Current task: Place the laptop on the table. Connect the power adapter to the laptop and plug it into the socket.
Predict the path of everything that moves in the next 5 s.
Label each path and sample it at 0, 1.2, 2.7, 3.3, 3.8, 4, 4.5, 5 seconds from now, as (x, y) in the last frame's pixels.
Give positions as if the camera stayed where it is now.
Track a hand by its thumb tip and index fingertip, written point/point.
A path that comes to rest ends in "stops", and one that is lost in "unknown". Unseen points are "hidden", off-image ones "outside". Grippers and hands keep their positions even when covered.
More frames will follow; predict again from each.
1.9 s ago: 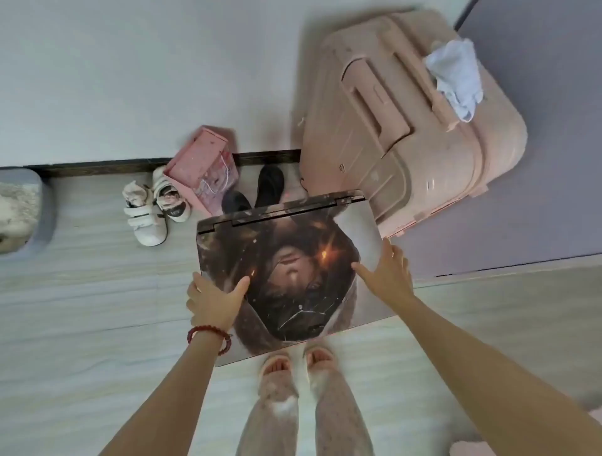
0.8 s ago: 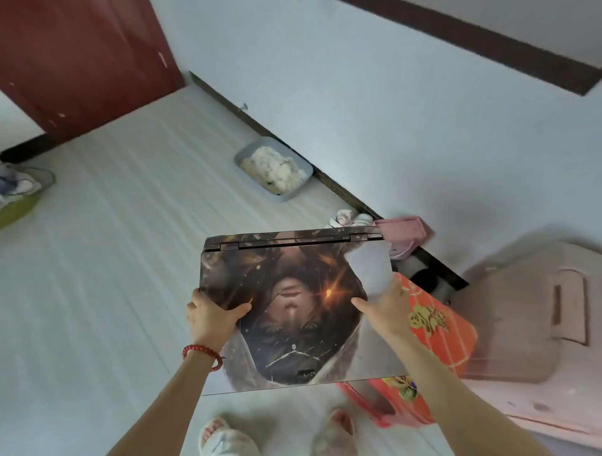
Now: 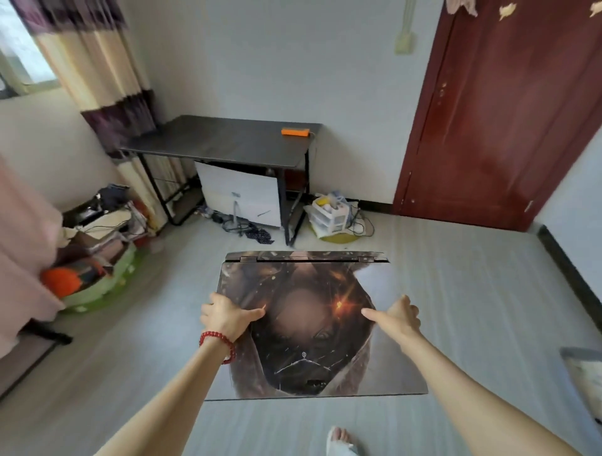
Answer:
laptop with portrait artwork on lid: (310, 322) (221, 160) (236, 155) (232, 149) stops
left hand: (267, 307)/(222, 301) (192, 130)/(170, 134) (217, 129)/(209, 130) (204, 114)/(202, 114) (138, 125)/(137, 126) (97, 140)/(94, 142) (67, 186)/(64, 190) (80, 207)/(74, 209)
right hand: (361, 310)/(400, 301) (234, 131)/(252, 132) (243, 129)/(254, 133) (228, 117)/(234, 118) (160, 122)/(158, 124) (123, 135)/(121, 138) (92, 180)/(90, 181) (113, 205)/(105, 206)

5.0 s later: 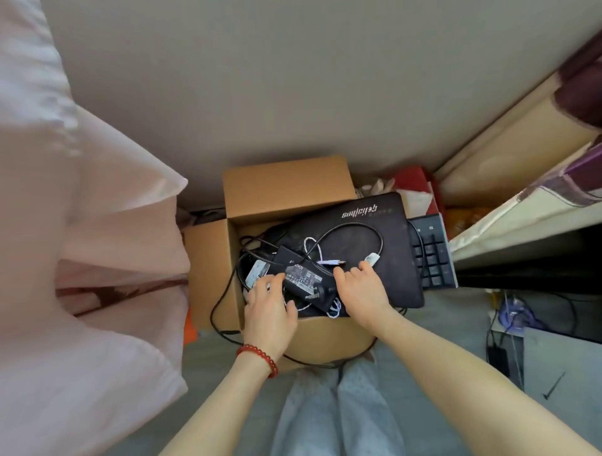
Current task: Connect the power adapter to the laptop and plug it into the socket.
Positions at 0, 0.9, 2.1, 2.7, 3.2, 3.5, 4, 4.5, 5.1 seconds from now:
black power adapter with cables: (304, 279) outside hidden outside outside outside hidden hidden hidden
left hand: (289, 297)/(282, 269) outside unknown

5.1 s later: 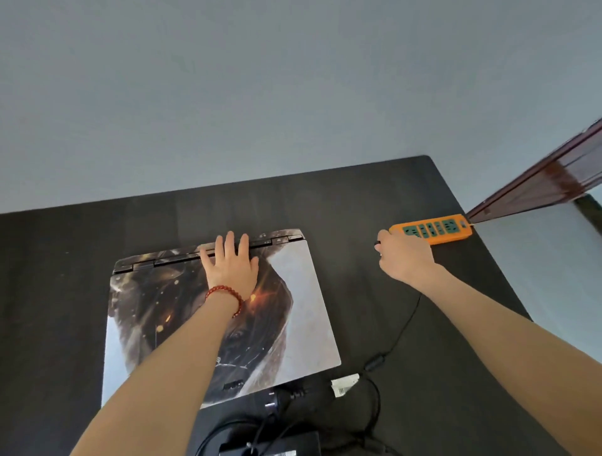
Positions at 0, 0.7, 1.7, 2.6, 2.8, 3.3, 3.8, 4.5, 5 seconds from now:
black power adapter with cables: (273, 448) outside (321, 305) (321, 306) (321, 306) (321, 307) (322, 306) (320, 307) outside
left hand: (254, 254)/(243, 233) (214, 211)/(201, 178) (234, 239)/(236, 243) (234, 239)/(234, 246) (234, 239)/(234, 247) (234, 239)/(233, 247) (230, 240)/(226, 247) (228, 242)/(224, 240) (231, 428)/(225, 398)
right hand: (380, 246)/(383, 238) outside (250, 219)/(247, 223) (248, 223)/(246, 229) (249, 222)/(245, 228) (247, 222)/(243, 229) (249, 227)/(242, 232) (254, 236)/(246, 228) (280, 432)/(271, 399)

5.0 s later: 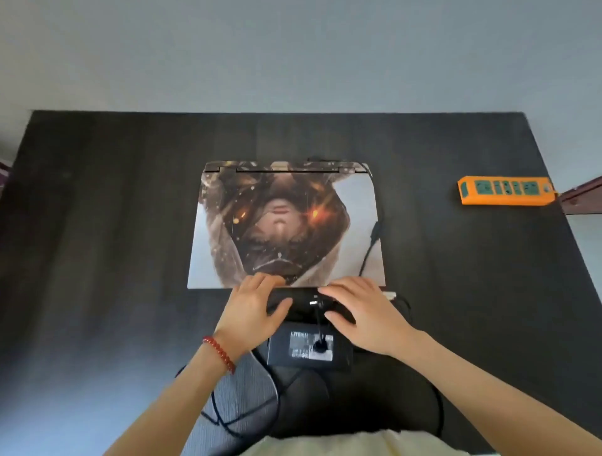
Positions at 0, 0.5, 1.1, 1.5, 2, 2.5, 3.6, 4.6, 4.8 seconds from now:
black power adapter with cables: (309, 346) (314, 353) (476, 285) outside outside (512, 89) (480, 122) (489, 110) (483, 115)
left hand: (289, 300)/(283, 283) (280, 396)/(287, 332) (432, 306)/(444, 229) outside outside (478, 124)/(462, 86) (518, 297)/(510, 272) (448, 95)/(441, 84) (471, 130)/(477, 100)
right hand: (328, 312)/(322, 292) (365, 309)/(362, 302) outside unknown

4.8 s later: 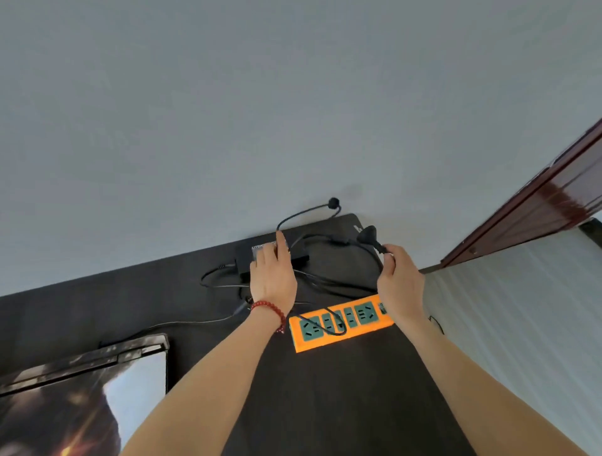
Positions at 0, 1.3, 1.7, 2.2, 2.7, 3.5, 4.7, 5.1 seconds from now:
left hand: (280, 262)/(275, 229) (237, 314)/(251, 302) (301, 362)/(303, 346) (284, 344)/(277, 320) (301, 343)/(290, 308) stops
right hand: (391, 254)/(383, 246) (350, 320)/(344, 312) (350, 313)/(341, 305) (339, 309)/(331, 303) (365, 314)/(345, 312) (355, 319)/(347, 315) (319, 334)/(322, 331) (311, 324)/(311, 316)

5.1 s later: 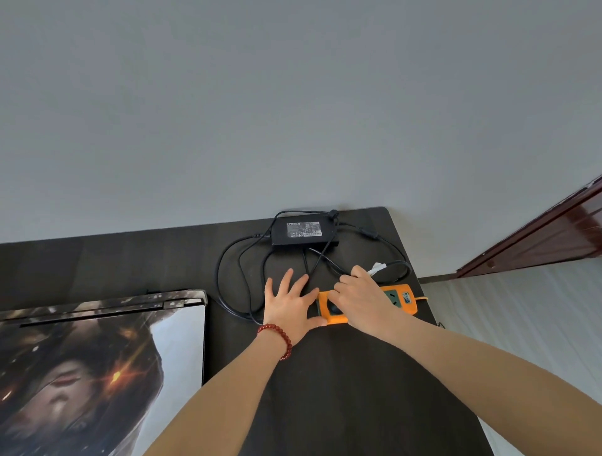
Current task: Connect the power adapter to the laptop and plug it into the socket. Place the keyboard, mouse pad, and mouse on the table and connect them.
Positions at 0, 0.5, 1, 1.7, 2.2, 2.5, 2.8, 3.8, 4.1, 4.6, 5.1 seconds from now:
left hand: (326, 315)/(318, 283) (191, 357)/(186, 325) unknown
right hand: (338, 300)/(338, 293) (280, 336)/(272, 308) outside unknown

